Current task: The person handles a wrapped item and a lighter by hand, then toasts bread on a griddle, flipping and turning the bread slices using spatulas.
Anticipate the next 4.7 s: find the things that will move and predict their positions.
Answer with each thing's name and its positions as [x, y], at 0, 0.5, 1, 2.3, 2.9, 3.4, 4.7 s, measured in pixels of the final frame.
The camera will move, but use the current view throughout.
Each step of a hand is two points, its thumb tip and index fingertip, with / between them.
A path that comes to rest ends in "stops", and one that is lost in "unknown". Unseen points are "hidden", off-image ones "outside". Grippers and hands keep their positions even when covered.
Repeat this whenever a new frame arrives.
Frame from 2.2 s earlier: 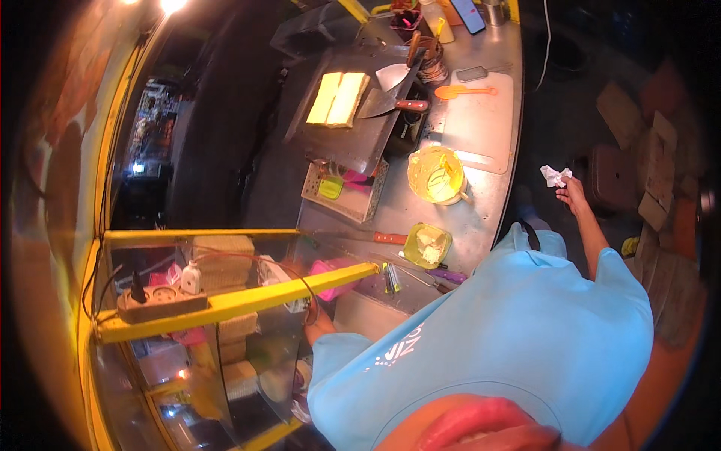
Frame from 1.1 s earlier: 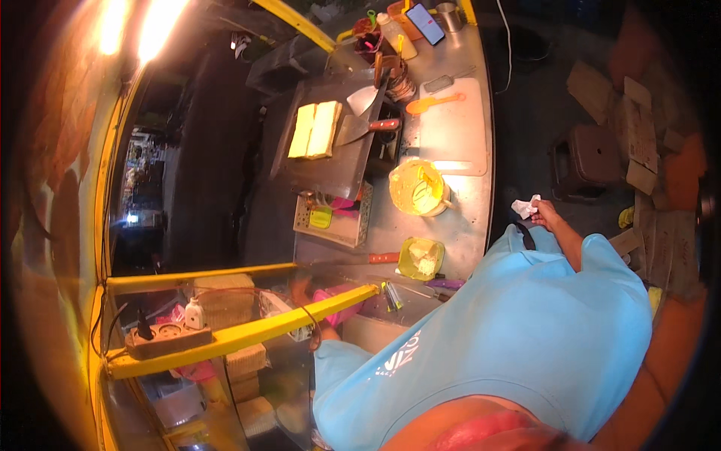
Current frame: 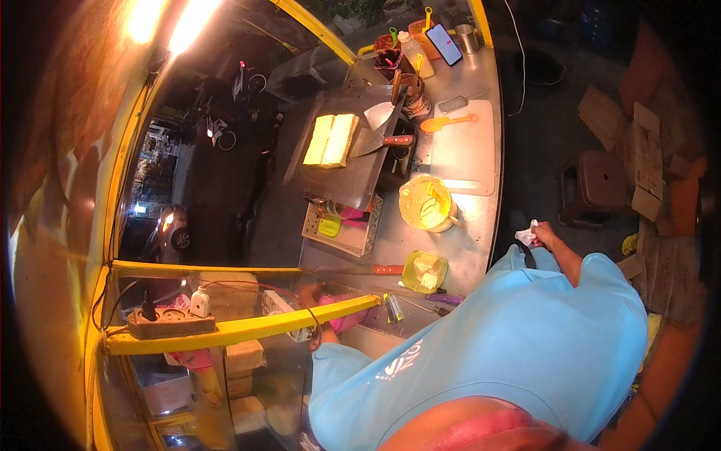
crumpled white tissue: [527, 235] [523, 233] [525, 232] [503, 220] [543, 109] [514, 132] [529, 120]
green lighter: hidden hidden hidden [480, 244] [529, 92] [498, 91] [514, 78]
left hand: [324, 308]/[323, 301] [327, 291]/[328, 285] [324, 295]/[323, 291] [464, 238]/[471, 235] [548, 113]/[525, 101] [511, 128]/[507, 131] [522, 106]/[514, 105]
right hand: [530, 229]/[529, 232] [528, 228]/[526, 231] [531, 226]/[529, 230] [485, 215]/[475, 217] [531, 97]/[522, 96] [498, 89]/[490, 100] [508, 88]/[509, 91]

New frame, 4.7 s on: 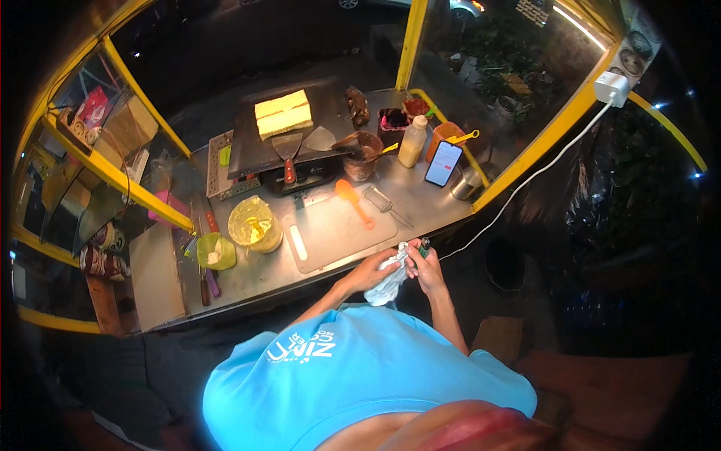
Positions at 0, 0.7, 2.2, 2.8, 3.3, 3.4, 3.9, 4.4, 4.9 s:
crumpled white tissue: [388, 280] [393, 267] [400, 251] [365, 237] [343, 241] [343, 250] [323, 263] [321, 258] [327, 258]
green lighter: [424, 249] [418, 243] [450, 231] [435, 229] [418, 237] [418, 241] [389, 243] [366, 268] [372, 257]
left hand: [399, 268]/[401, 259] [392, 265]/[396, 255] [379, 271]/[379, 274] [328, 243]/[341, 232] [312, 243]/[325, 224] [312, 242]/[324, 224] [302, 244]/[317, 224] [293, 242]/[306, 219] [300, 237]/[317, 220]
right hand: [407, 247]/[407, 249] [403, 243]/[400, 248] [435, 225]/[429, 226] [420, 226]/[413, 225] [421, 222]/[408, 224] [423, 224]/[407, 229] [394, 240]/[382, 233] [372, 247]/[362, 269] [378, 240]/[369, 261]

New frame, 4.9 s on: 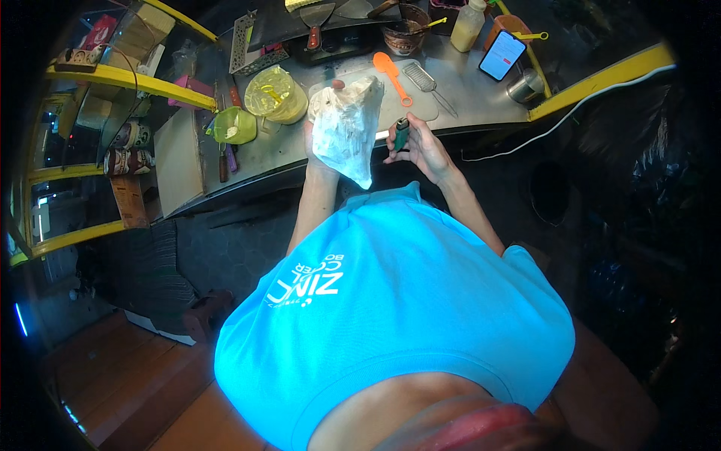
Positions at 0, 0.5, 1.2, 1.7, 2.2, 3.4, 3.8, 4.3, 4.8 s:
crumpled white tissue: [345, 127] [348, 129] [342, 131] [386, 141] [367, 153] [363, 154] [363, 156] [364, 150] [338, 155]
green lighter: [401, 134] [404, 137] [474, 94] [431, 119] [404, 136] [405, 157] [405, 154] [392, 147] [438, 133]
left hand: [315, 102]/[337, 83] [318, 102]/[341, 83] [309, 103]/[332, 88] [356, 120]/[375, 115] [347, 127]/[361, 127] [350, 128]/[367, 125] [353, 129]/[370, 127] [353, 126]/[372, 122] [311, 139]/[327, 133]
right hand: [411, 116]/[397, 139] [414, 119]/[397, 136] [500, 89]/[461, 97] [402, 142]/[398, 145] [407, 135]/[397, 132] [411, 140]/[399, 155] [415, 136]/[400, 149] [393, 129]/[384, 142] [444, 123]/[436, 129]

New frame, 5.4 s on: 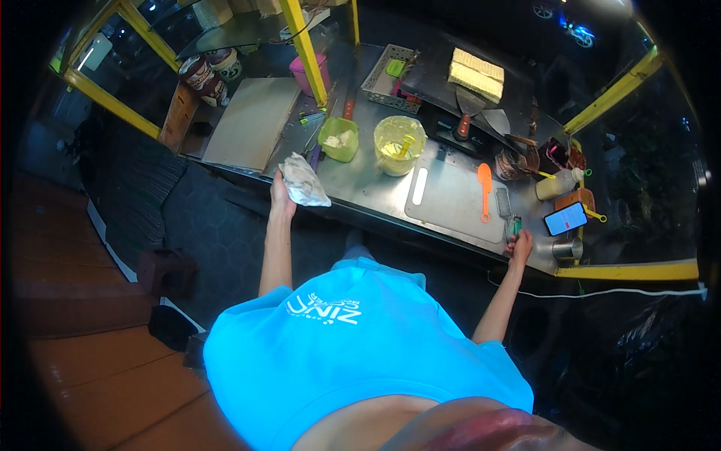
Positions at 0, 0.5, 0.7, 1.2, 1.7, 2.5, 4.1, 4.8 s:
crumpled white tissue: [302, 182] [298, 146] [300, 146] [294, 153] [394, 177] [541, 261] [522, 226] [522, 226]
green lighter: [517, 227] [521, 232] [521, 232] [521, 232] [521, 232] [510, 228] [294, 143] [294, 143]
metal spatula with dark wooden handle: [506, 132] [506, 132] [506, 132] [506, 132] [506, 132] [506, 132] [506, 132] [535, 96]
left hand: [278, 167]/[294, 160] [287, 121]/[290, 121] [295, 123]/[292, 117] [287, 134]/[287, 127] [392, 166]/[406, 162] [502, 222]/[514, 224] [284, 129]/[282, 127] [461, 129]/[469, 140]
right hand: [521, 230]/[524, 229] [493, 241]/[491, 237] [479, 248]/[477, 244] [482, 213]/[478, 212] [386, 181]/[390, 154] [546, 263]/[540, 255] [537, 138]/[539, 138] [549, 100]/[546, 100]

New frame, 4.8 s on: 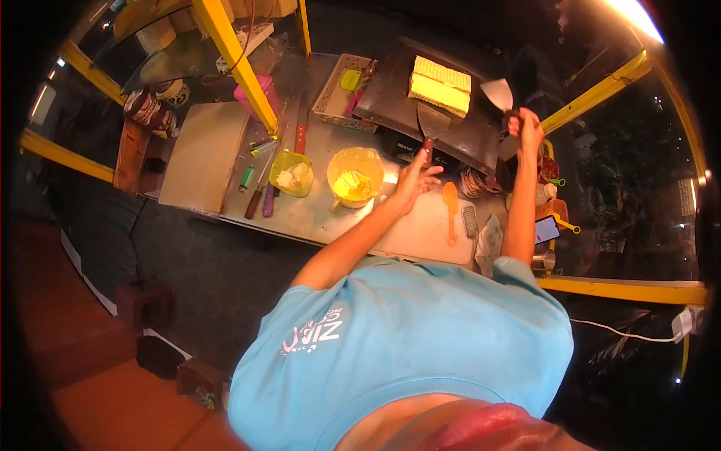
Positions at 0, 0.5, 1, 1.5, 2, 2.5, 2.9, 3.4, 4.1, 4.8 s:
buttered bread slices: [440, 87] [432, 97] [436, 94] [452, 95] [437, 105] [446, 101] [471, 117] [459, 100] stops
metal spatula with reddish wooden handle: [429, 136] [390, 106] [403, 83] [374, 88] [395, 104] [404, 101] [391, 126] [428, 114] [450, 149] [441, 160]
metal spatula with dark wooden handle: [508, 109] [497, 114] [479, 105] [522, 105] [506, 131] [489, 96] [516, 113] [494, 112] [488, 148] [487, 150]
left hand: [425, 153]/[433, 162] [390, 108]/[384, 124] [408, 79]/[398, 91] [360, 89]/[363, 104] [387, 107]/[382, 122] [405, 107]/[394, 115] [373, 132]/[376, 138] [411, 121]/[400, 129] [424, 158]/[430, 165] [421, 172]/[434, 173]
right hand: [523, 111]/[519, 110] [503, 121]/[500, 114] [483, 97]/[477, 97] [522, 111]/[521, 104] [516, 121]/[512, 122] [496, 85]/[496, 92] [516, 116]/[517, 112] [488, 118]/[489, 111] [490, 154]/[487, 149] [504, 170]/[509, 160]

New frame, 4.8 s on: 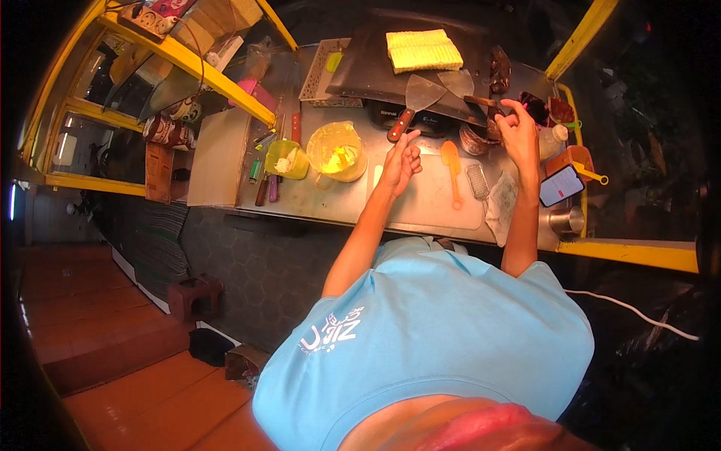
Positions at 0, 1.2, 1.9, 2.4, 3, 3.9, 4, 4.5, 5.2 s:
orange plastic spoon: [453, 170] [461, 173] [417, 196] [411, 203] [420, 189] stops
left hand: [402, 134]/[421, 133] [337, 282]/[340, 282] [332, 289]/[334, 287] [333, 290]/[337, 289] [376, 232]/[377, 213] [382, 209]/[380, 188] stops
right hand: [494, 116]/[499, 103] [460, 203]/[465, 205] [428, 215]/[435, 217] [430, 221]/[433, 220] [435, 211]/[437, 209] [472, 207]/[484, 191] [472, 208]/[484, 192] [447, 215]/[449, 207] [392, 229]/[393, 222]

